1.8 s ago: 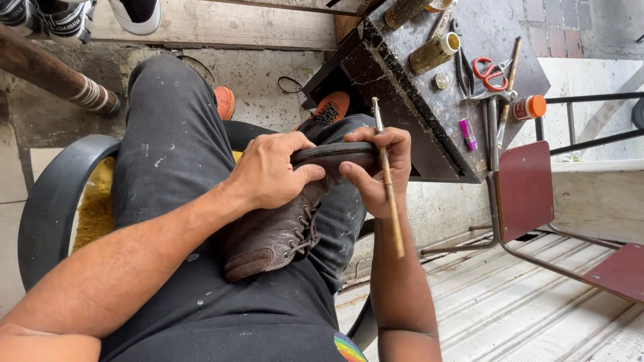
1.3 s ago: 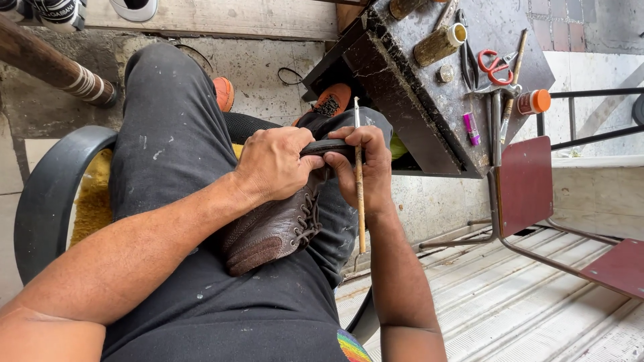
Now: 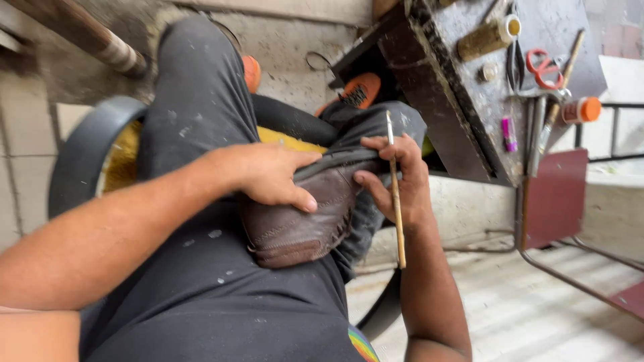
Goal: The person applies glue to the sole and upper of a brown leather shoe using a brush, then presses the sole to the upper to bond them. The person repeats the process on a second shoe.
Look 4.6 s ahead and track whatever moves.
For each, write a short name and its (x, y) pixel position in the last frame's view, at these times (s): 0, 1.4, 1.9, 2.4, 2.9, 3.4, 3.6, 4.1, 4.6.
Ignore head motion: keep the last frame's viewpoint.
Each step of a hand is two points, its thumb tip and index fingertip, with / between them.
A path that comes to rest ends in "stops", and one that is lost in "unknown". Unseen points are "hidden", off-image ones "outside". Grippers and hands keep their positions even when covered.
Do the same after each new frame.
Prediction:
brown leather shoe: (307, 206) outside outside stops
brown leather shoe: hidden hidden hidden hidden hidden (363, 117) (380, 151) (347, 183) (338, 179)
wooden-handled glue brush: (395, 189) (405, 143) (411, 138) (418, 132) (426, 125) (415, 177) (443, 209) (427, 213) (428, 213)
left hand: (318, 205)/(321, 159) outside outside unknown
right hand: (356, 174)/(384, 159) (399, 162)/(386, 153) unknown

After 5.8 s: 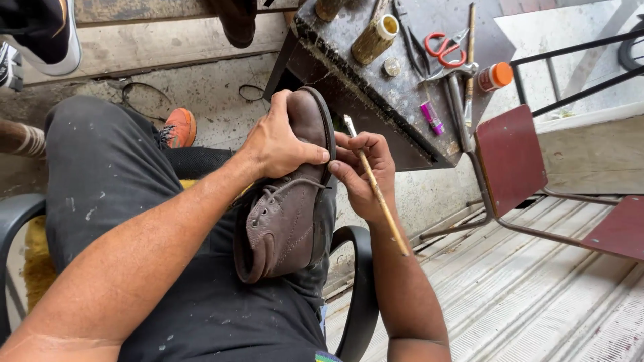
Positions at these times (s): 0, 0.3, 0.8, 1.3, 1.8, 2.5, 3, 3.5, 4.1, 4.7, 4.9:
brown leather shoe: (290, 191) (288, 194) (281, 199) (279, 198) (279, 206) (284, 197) stops
wooden-handled glue brush: (375, 185) (374, 185) (357, 197) (453, 154) (472, 22) (471, 3) (464, 18) (453, 153) (402, 197) (399, 179) (401, 164)
left hand: (328, 158)/(292, 97) (327, 163)/(295, 100) (323, 160)/(289, 102) (317, 162)/(290, 102) (313, 167)/(287, 110) (314, 165)/(292, 112) (324, 163)/(293, 107) stops
right hand: (329, 165)/(350, 146) (332, 161)/(350, 146) (321, 172)/(340, 157) (410, 133)/(401, 128) (440, 25)/(431, 19) (439, 11)/(448, 2) (433, 15)/(443, 14) (440, 149)/(437, 142) (358, 173)/(367, 176) (349, 151)/(357, 160) (348, 141)/(354, 148)

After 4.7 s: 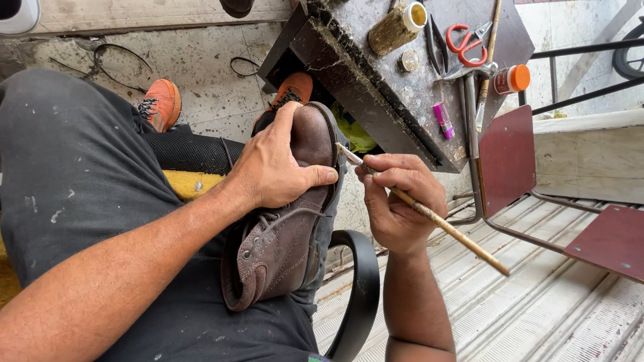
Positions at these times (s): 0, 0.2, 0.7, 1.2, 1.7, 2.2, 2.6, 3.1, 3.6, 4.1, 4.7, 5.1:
wooden-handled glue brush: (423, 209) (427, 194) (429, 220) (429, 198) (439, 219) (421, 213) (424, 190) (430, 196) (429, 225) (422, 237) (427, 195) (421, 182)
right hand: (368, 170)/(377, 184) (368, 161)/(375, 170) (364, 186)/(375, 197) (367, 165)/(377, 173) (382, 188)/(393, 197) (366, 180)/(375, 189) (366, 161)/(375, 169) (368, 169)/(376, 178) (363, 195)/(371, 208) (363, 205)/(370, 219) (364, 165)/(372, 173) (364, 155)/(372, 163)

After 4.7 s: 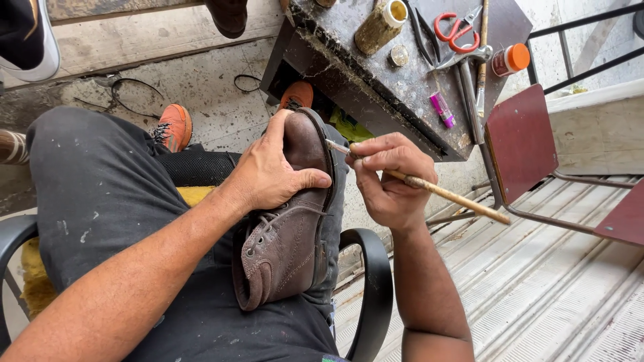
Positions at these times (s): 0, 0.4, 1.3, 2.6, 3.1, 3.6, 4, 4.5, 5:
wooden-handled glue brush: (419, 182) (412, 170) (513, 173) outside outside (520, 77) (475, 219) (428, 210) (423, 223)
right hand: (354, 159)/(363, 166) (353, 150)/(362, 157) (452, 157)/(462, 158) outside outside (538, 53)/(542, 68) (417, 203)/(432, 194) (368, 187)/(382, 188) (356, 195)/(369, 202)

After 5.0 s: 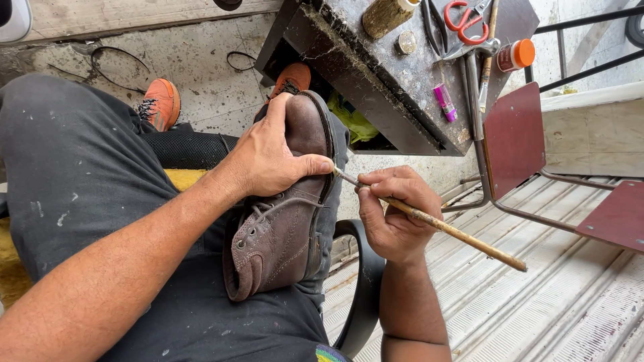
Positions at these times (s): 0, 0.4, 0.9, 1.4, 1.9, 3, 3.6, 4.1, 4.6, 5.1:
wooden-handled glue brush: (429, 218) (428, 222) (425, 192) (428, 158) (425, 220) (445, 193) (433, 181) (425, 158) (431, 202) (438, 208)
right hand: (360, 187)/(373, 194) (358, 191)/(370, 203) (363, 156)/(373, 166) (361, 132)/(373, 137) (361, 189)/(370, 200) (381, 166)/(393, 172) (372, 157)/(385, 161) (363, 134)/(376, 139) (363, 177)/(373, 188) (375, 190)/(388, 194)

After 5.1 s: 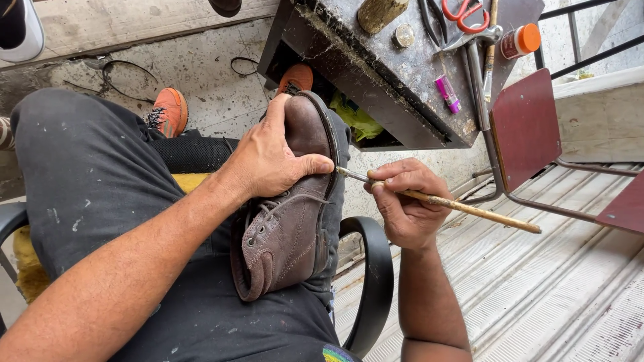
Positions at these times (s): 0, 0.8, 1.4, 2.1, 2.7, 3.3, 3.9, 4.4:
brown leather shoe: (288, 199) (297, 200) (304, 199) (294, 213) (286, 211) (289, 212) (293, 223) (301, 243)
wooden-handled glue brush: (438, 199) (434, 208) (434, 195) (445, 170) (422, 172) (343, 182) (421, 174) (390, 118)
left hand: (330, 165)/(293, 104) (335, 145)/(299, 101) (333, 144)/(294, 105) (329, 165)/(304, 112) (313, 162)/(292, 109) (320, 163)/(300, 114) (318, 184)/(309, 109) (346, 179)/(333, 125)
right hand: (373, 184)/(387, 188) (376, 183)/(388, 188) (383, 175)/(393, 179) (368, 150)/(382, 153) (390, 153)/(376, 163) (329, 210)/(325, 121) (385, 172)/(372, 154) (347, 127)/(339, 108)

